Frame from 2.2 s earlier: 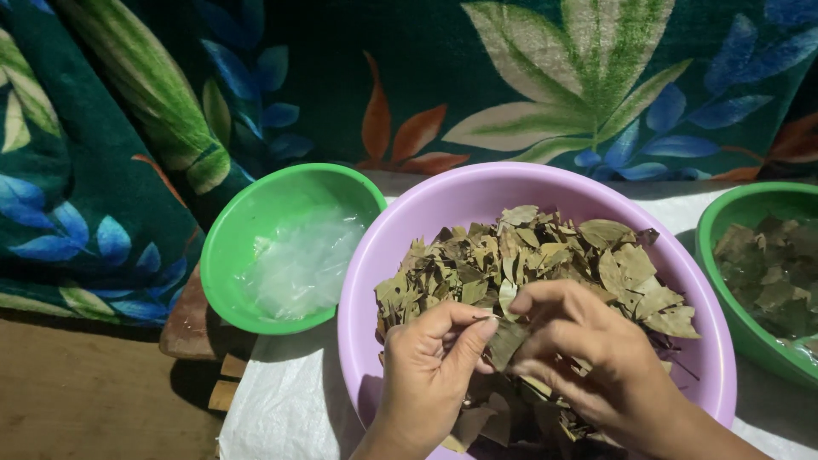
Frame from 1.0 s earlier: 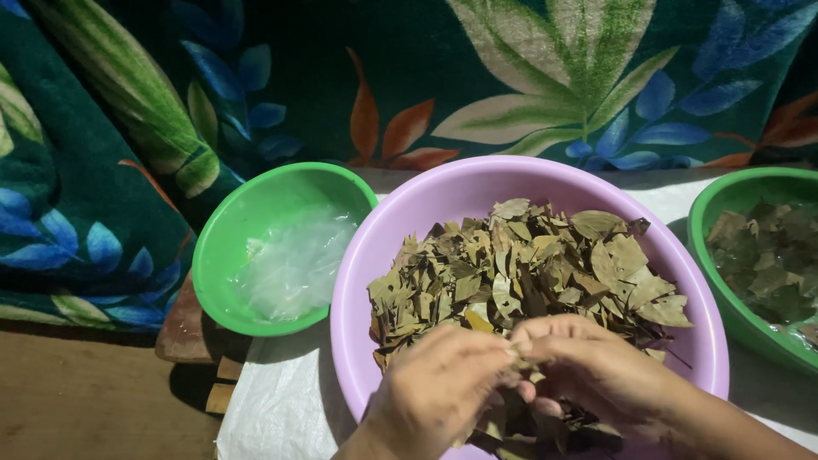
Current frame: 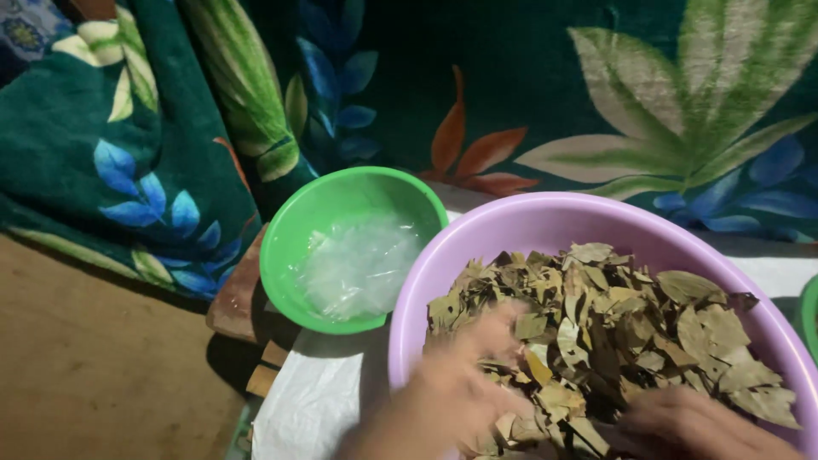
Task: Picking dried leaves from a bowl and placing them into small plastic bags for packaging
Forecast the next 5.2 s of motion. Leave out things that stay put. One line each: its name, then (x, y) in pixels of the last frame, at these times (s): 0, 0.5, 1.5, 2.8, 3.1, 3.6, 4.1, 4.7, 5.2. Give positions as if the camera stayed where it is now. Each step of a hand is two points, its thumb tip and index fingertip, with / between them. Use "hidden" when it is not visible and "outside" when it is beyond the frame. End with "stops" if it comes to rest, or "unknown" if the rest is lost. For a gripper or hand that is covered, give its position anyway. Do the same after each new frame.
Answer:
folded dark olive dried leaves: (620, 437) (614, 405) (601, 326) (619, 300) (589, 297) (583, 264) (562, 273) (550, 289) (537, 315)
small clear plastic bag: hidden (317, 256) (574, 310) (560, 325) (549, 327) (507, 304) (517, 306) (528, 314) (530, 324)
left hand: (500, 392)/(502, 302) (310, 257)/(313, 263) (595, 360)/(589, 306) (539, 325)/(547, 324) (530, 328)/(535, 331) (507, 306)/(505, 308) (507, 313)/(504, 304) (502, 320)/(512, 320) (517, 323)/(519, 305)

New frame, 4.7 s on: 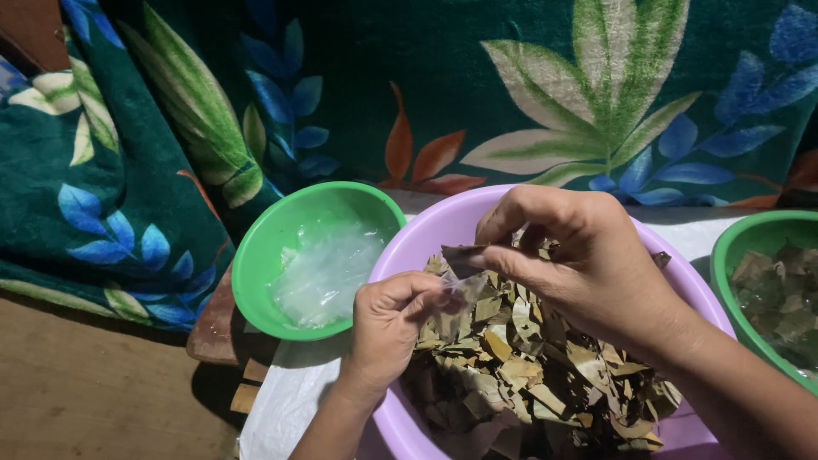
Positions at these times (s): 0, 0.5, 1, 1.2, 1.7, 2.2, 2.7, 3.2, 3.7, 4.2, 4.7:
folded dark olive dried leaves: (463, 259) (468, 288) (460, 298) (454, 314) (453, 314) (444, 319) (441, 315) (434, 311) (440, 312) (444, 318) (442, 322)
small clear plastic bag: (463, 289) (463, 297) (460, 299) (453, 314) (458, 316) (447, 318) (445, 312) (443, 310) (446, 310) (453, 317) (454, 319)
small yellow dried leaf: (497, 345) (497, 345) (497, 345) (497, 345) (497, 345) hidden hidden hidden hidden hidden (486, 294)
left hand: (438, 297)/(453, 297) (453, 298)/(453, 282) (480, 320)/(444, 268) (496, 337)/(446, 270) (474, 327)/(456, 276) (426, 333)/(431, 332) (428, 322)/(432, 296) (429, 321)/(430, 293) (429, 322)/(430, 292) (429, 323)/(433, 300) (436, 325)/(412, 275)
right hand: (470, 259)/(487, 258) (480, 299)/(487, 293) (476, 305)/(478, 302) (475, 325)/(454, 296) (468, 322)/(483, 311) (488, 339)/(483, 336) (507, 355)/(488, 344) (495, 324)/(502, 320) (497, 344)/(489, 332) (521, 293)/(525, 291) (503, 290)/(485, 275)

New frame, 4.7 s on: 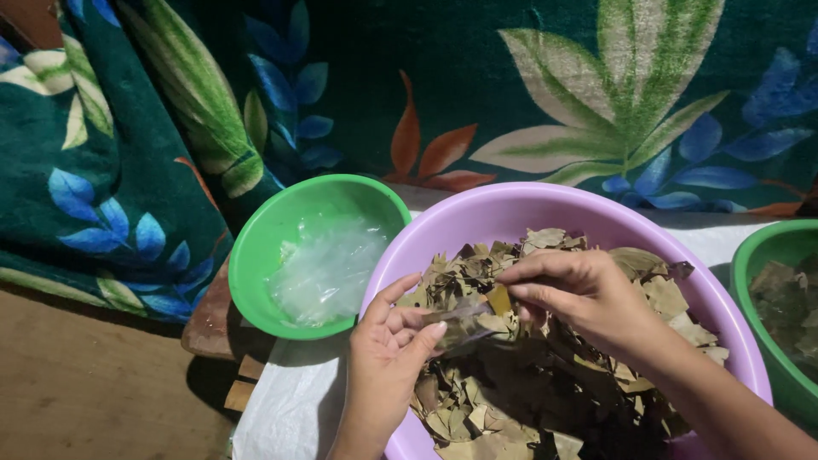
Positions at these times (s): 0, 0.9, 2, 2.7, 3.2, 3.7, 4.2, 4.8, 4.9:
small clear plastic bag: (463, 323) (469, 330) (461, 359) (471, 360) (446, 312) (439, 350) (438, 352) (466, 349) (468, 349)
small yellow dried leaf: (498, 299) (481, 316) (466, 346) (468, 346) hidden hidden hidden (456, 362) (456, 362)
pale green dried leaf: hidden hidden hidden hidden hidden (494, 348) (475, 345) (500, 306) (499, 306)
left hand: (443, 328)/(419, 275) (456, 337)/(436, 280) (469, 352)/(463, 280) (473, 353)/(439, 269) (429, 329)/(448, 317) (473, 347)/(466, 330) (462, 336)/(457, 332) (464, 342)/(434, 270) (462, 340)/(433, 271)
right hand: (516, 295)/(497, 278) (500, 313)/(506, 302) (473, 353)/(480, 351) (488, 339)/(486, 335) (511, 342)/(518, 337) (487, 335)/(477, 340) (488, 339)/(474, 328) (514, 303)/(505, 287) (513, 306)/(502, 292)

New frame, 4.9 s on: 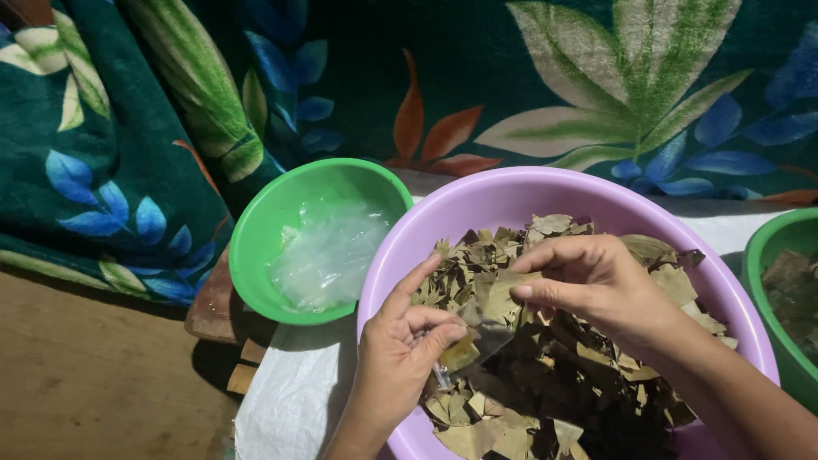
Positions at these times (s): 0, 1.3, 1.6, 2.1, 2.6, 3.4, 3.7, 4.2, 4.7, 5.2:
small clear plastic bag: (470, 337) (479, 366) (481, 366) (474, 337) (471, 328) (661, 250) outside (813, 280) hidden hidden
small yellow dried leaf: (458, 350) (471, 372) (466, 382) hidden hidden hidden hidden hidden hidden hidden
pale green dried leaf: (502, 294) (507, 336) (489, 353) (477, 336) (469, 326) (662, 250) outside hidden hidden hidden
left hand: (464, 328)/(435, 257) (479, 349)/(456, 282) (486, 361)/(455, 283) (490, 364)/(449, 269) (481, 346)/(447, 260) (447, 341)/(436, 276) (431, 367)/(418, 302) (438, 348)/(427, 294) (444, 349)/(435, 301) (484, 352)/(428, 266)
right hand: (517, 294)/(507, 280) (514, 323)/(511, 334) (495, 346)/(502, 341) (486, 343)/(506, 335) (495, 328)/(493, 333) (744, 279)/(715, 235) outside (804, 251)/outside (489, 457)/(499, 433) (514, 327)/(526, 335)

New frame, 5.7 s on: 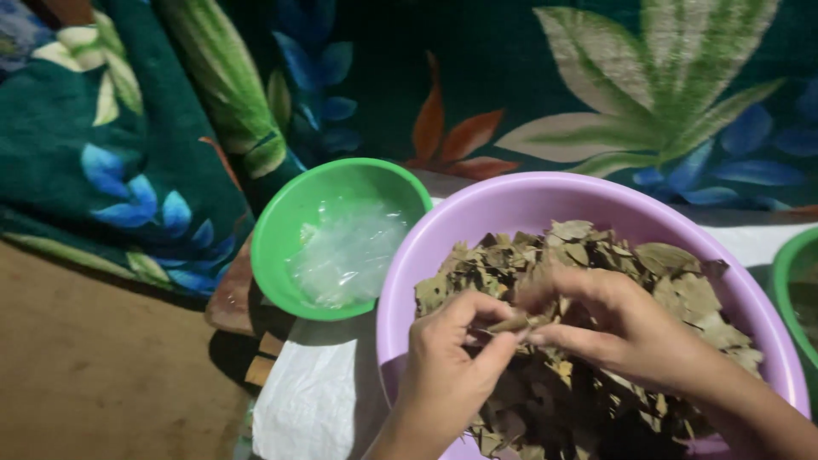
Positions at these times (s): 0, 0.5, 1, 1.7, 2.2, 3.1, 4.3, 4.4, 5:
tan-green dried leaves: (514, 325) (614, 410) (621, 391) (553, 319) (549, 305) (565, 310) (521, 319) (517, 317) (544, 313)
small clear plastic bag: hidden hidden (347, 228) (545, 312) (540, 312) (540, 313) (542, 371) (523, 387) (541, 380)
left hand: (518, 331)/(516, 321) (363, 243)/(337, 236) (347, 208)/(351, 210) (554, 320)/(547, 305) (541, 317)/(547, 290) (538, 319)/(517, 309) (516, 312)/(544, 331) (511, 311)/(531, 318) (529, 330)/(537, 338)
right hand: (531, 340)/(519, 298) (646, 435)/(615, 419) (629, 393)/(615, 393) (554, 327)/(584, 350) (561, 314)/(563, 319) (586, 319)/(586, 319) (563, 363)/(553, 347) (562, 375)/(538, 350) (557, 339)/(563, 346)

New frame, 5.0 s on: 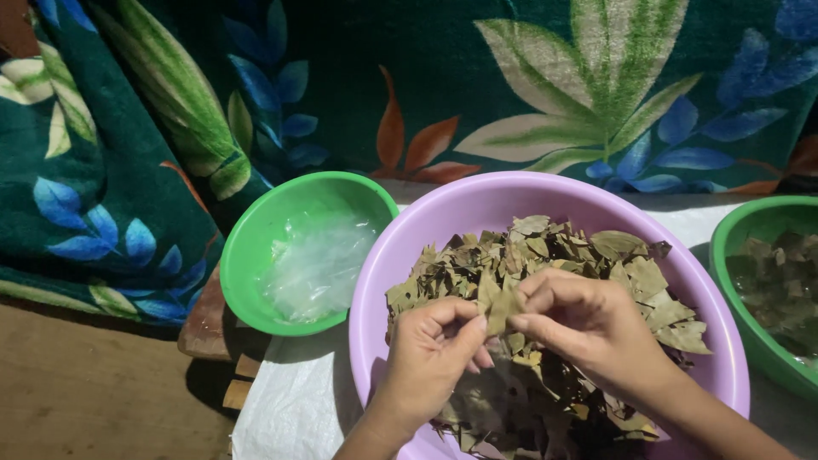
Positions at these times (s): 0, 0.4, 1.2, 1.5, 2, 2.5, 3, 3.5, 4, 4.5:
tan-green dried leaves: (500, 304) (510, 316) (512, 310) (521, 318) (510, 332) (511, 340) (542, 283) (528, 305) (506, 338) (502, 333)
small clear plastic bag: (501, 368) (489, 393) (487, 391) (480, 382) (479, 385) (495, 402) (491, 331) (487, 343) (499, 346) (494, 333)
left hand: (488, 322)/(496, 329) (504, 339)/(505, 345) (516, 364)/(469, 236) (508, 364)/(460, 249) (525, 366)/(458, 259) (513, 374)/(451, 233) (481, 319)/(481, 313) (485, 323)/(486, 333) (507, 345)/(497, 325) (501, 329)/(492, 324)
right hand: (511, 327)/(518, 334) (506, 334)/(501, 313) (516, 323)/(519, 318) (522, 329)/(535, 333) (511, 347)/(532, 346) (515, 354)/(536, 349) (545, 301)/(567, 300) (534, 323)/(555, 323) (512, 359)/(525, 359) (517, 335)/(512, 329)

